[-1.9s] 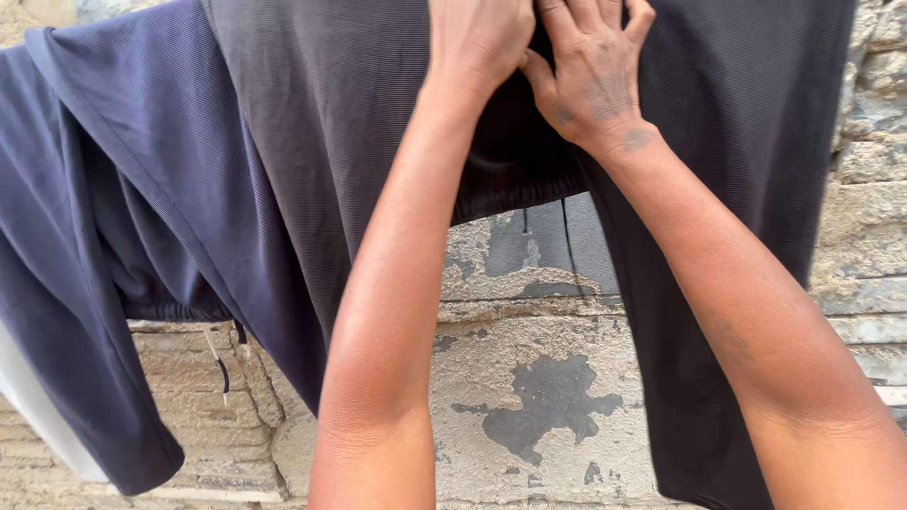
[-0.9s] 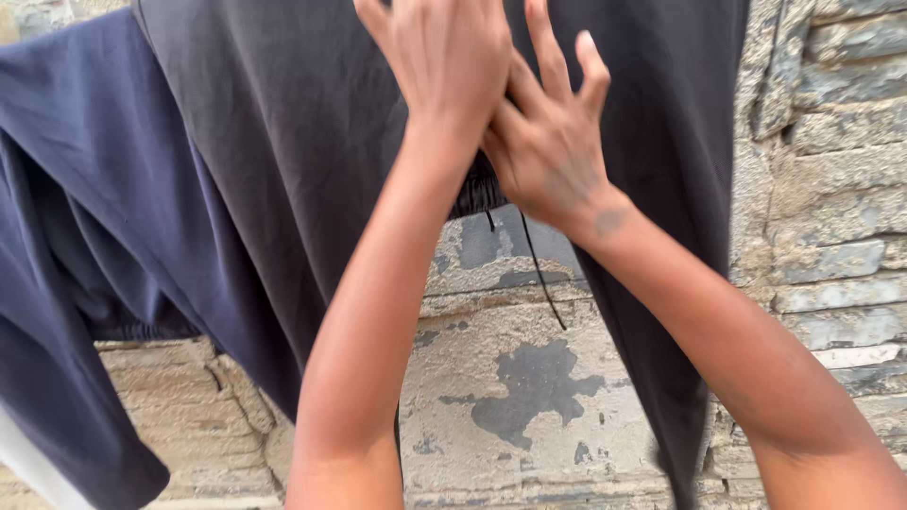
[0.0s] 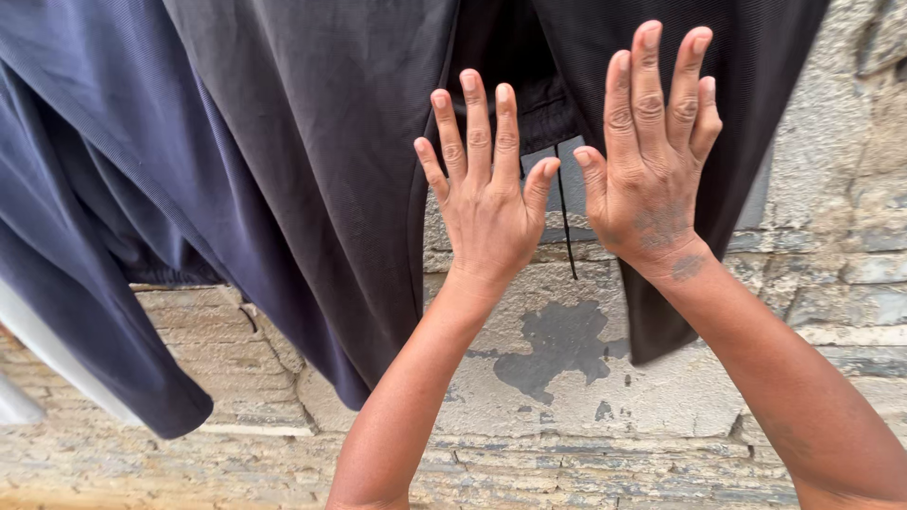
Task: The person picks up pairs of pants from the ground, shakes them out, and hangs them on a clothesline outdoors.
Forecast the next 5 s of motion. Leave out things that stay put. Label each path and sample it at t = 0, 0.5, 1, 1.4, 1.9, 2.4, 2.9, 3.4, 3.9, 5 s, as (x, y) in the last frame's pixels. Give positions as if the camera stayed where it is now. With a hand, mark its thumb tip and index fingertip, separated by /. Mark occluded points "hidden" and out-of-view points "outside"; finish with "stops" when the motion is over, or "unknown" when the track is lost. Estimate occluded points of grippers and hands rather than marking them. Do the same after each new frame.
black drawstring track pants: (489, 92) (489, 92) (489, 92) (489, 92) (489, 92) (342, 153) (280, 165) stops
left hand: (552, 158)/(503, 90) (491, 200)/(427, 130) (389, 292)/(322, 219) (331, 336)/(280, 269) (313, 202)/(282, 168) (267, 204)/(231, 212) (368, 241)/(318, 199) (447, 279)/(405, 234) (676, 208)/(683, 131) (575, 266)/(555, 208)
right hand: (587, 144)/(620, 58) (504, 195)/(544, 101) (401, 280)/(435, 188) (330, 327)/(358, 238) (357, 235)/(369, 151) (424, 200)/(430, 133) (363, 249)/(371, 177) (452, 275)/(476, 207) (704, 145)/(810, 57) (590, 270)/(617, 220)

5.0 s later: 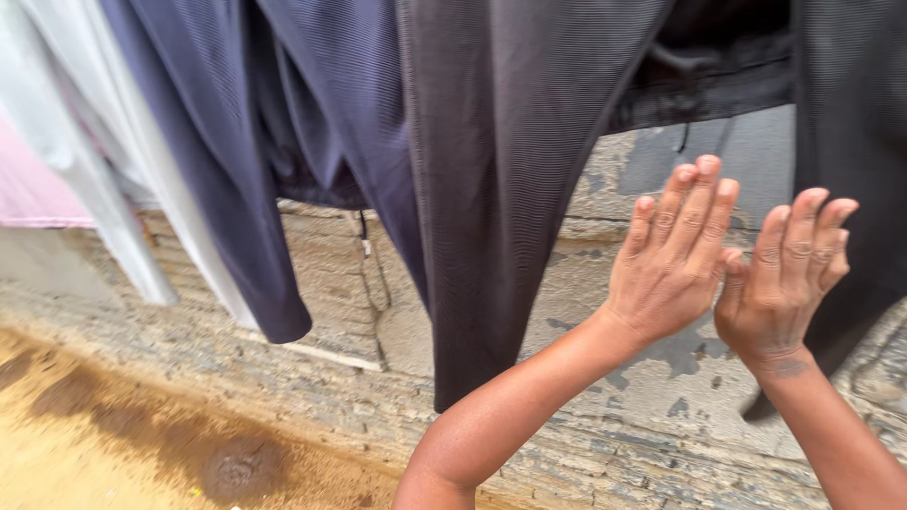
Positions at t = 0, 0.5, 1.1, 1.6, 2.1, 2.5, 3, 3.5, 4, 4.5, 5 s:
left hand: (726, 246)/(721, 181) (571, 269)/(547, 207) (421, 327)/(380, 264) (245, 395)/(184, 339) outside outside outside outside outside outside outside
right hand: (738, 254)/(786, 205) (582, 264)/(595, 215) (423, 316)/(436, 254) (241, 388)/(255, 312) outside/(11, 420) outside outside outside outside outside outside

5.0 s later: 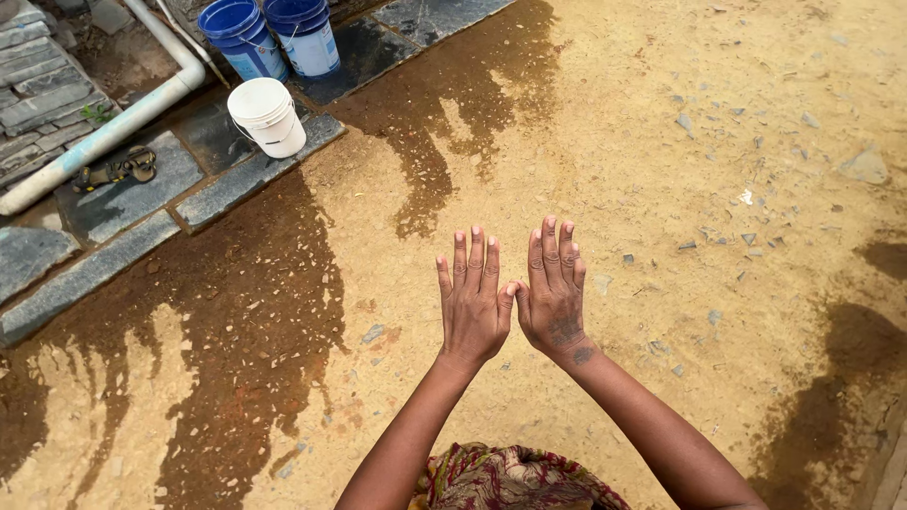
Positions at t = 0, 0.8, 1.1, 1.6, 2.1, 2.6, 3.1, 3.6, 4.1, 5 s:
left hand: (510, 283)/(490, 237) (465, 140)/(444, 112) (451, 91)/(431, 66) (472, 44)/(454, 24) outside outside outside outside outside outside
right hand: (517, 277)/(538, 230) (472, 139)/(475, 103) (463, 88)/(468, 55) (474, 42)/(481, 13) outside outside outside outside outside outside

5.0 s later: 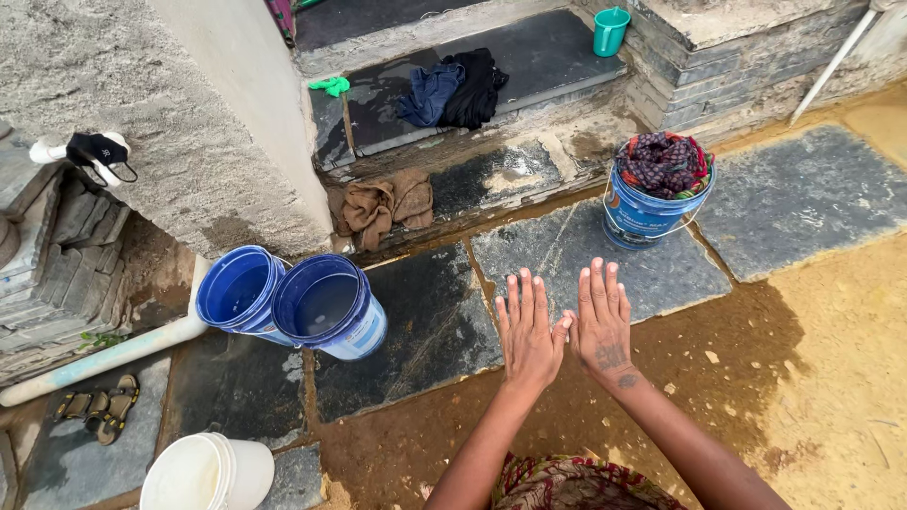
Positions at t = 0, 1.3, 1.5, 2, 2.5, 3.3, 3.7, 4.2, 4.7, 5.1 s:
left hand: (567, 313)/(535, 276) (491, 122)/(458, 106) (469, 98)/(440, 84) (434, 60)/(411, 47) (435, 35)/(415, 23) (454, 66)/(440, 55) (448, 90)/(439, 74) (446, 102)/(442, 89) (443, 84)/(435, 90) (433, 72)/(432, 86)
right hand: (570, 307)/(588, 268) (493, 123)/(498, 91) (471, 102)/(476, 69) (434, 64)/(441, 36) (426, 37)/(433, 10) (455, 65)/(457, 47) (463, 79)/(462, 63) (457, 84)/(465, 68) (449, 71)/(447, 70) (435, 69)/(434, 70)

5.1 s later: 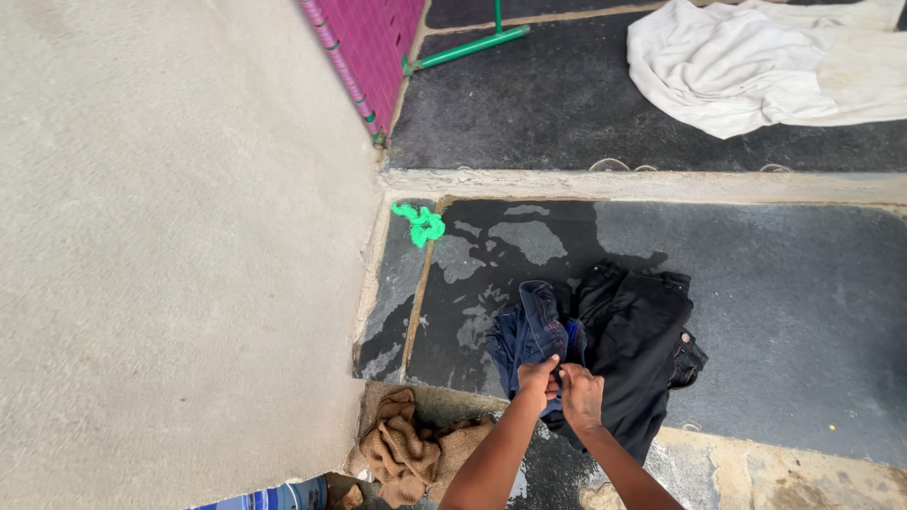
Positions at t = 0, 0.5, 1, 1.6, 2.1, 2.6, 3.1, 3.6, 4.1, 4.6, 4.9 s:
dark blue jeans: (536, 340) (536, 337) (536, 350) (521, 348) (486, 393) (431, 423) (342, 485) outside outside outside outside
left hand: (560, 351)/(551, 364) (526, 357)/(524, 344) (542, 403)/(509, 361) (481, 361)/(481, 352) (475, 368)/(449, 326) (382, 381)/(364, 378) (251, 473)/(230, 471) outside outside outside outside
right hand: (563, 369)/(560, 366) (538, 386)/(533, 370) (553, 382)/(541, 367) (517, 369)/(518, 330) (447, 364)/(443, 360) (469, 459)/(421, 435) (425, 498)/(361, 491) outside outside outside outside

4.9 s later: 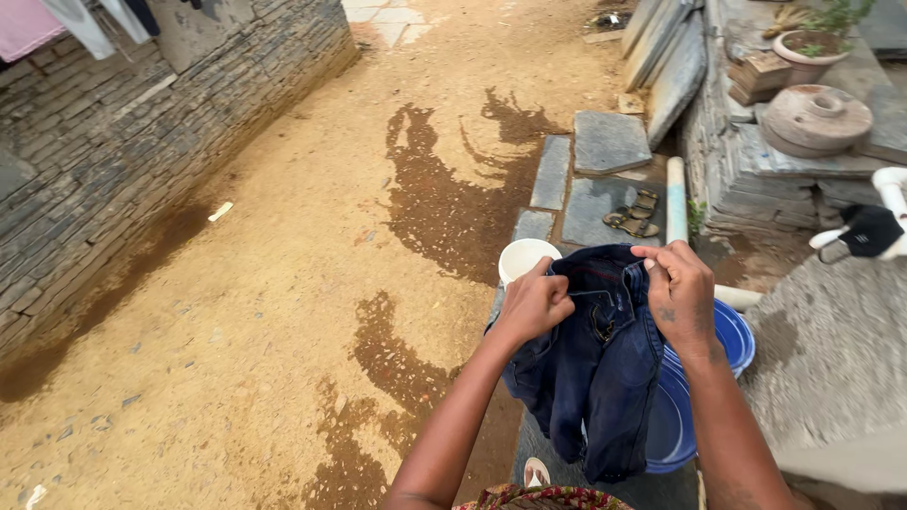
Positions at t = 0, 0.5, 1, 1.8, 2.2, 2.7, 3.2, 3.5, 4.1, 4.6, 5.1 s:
dark blue jeans: (595, 354) (542, 252) (443, 233) (345, 202) (322, 173) (276, 164) (261, 144) (254, 130) (258, 102) (266, 95) (272, 68)
left hand: (563, 299)/(547, 299) (522, 250)/(511, 219) (419, 216)/(424, 200) (340, 174)/(336, 157) (300, 159)/(303, 140) (252, 138)/(257, 132) (231, 123)/(231, 108) (240, 110)/(240, 96) (264, 104)/(246, 88) (277, 130)/(266, 115) (234, 81)/(231, 83)
right hand: (647, 258)/(635, 249) (560, 181)/(550, 176) (454, 160)/(451, 157) (335, 152)/(332, 146) (313, 140)/(314, 140) (297, 140)/(301, 133) (273, 114)/(260, 98) (259, 115)/(246, 92) (242, 82)/(243, 75) (252, 60)/(256, 57) (274, 37)/(277, 34)

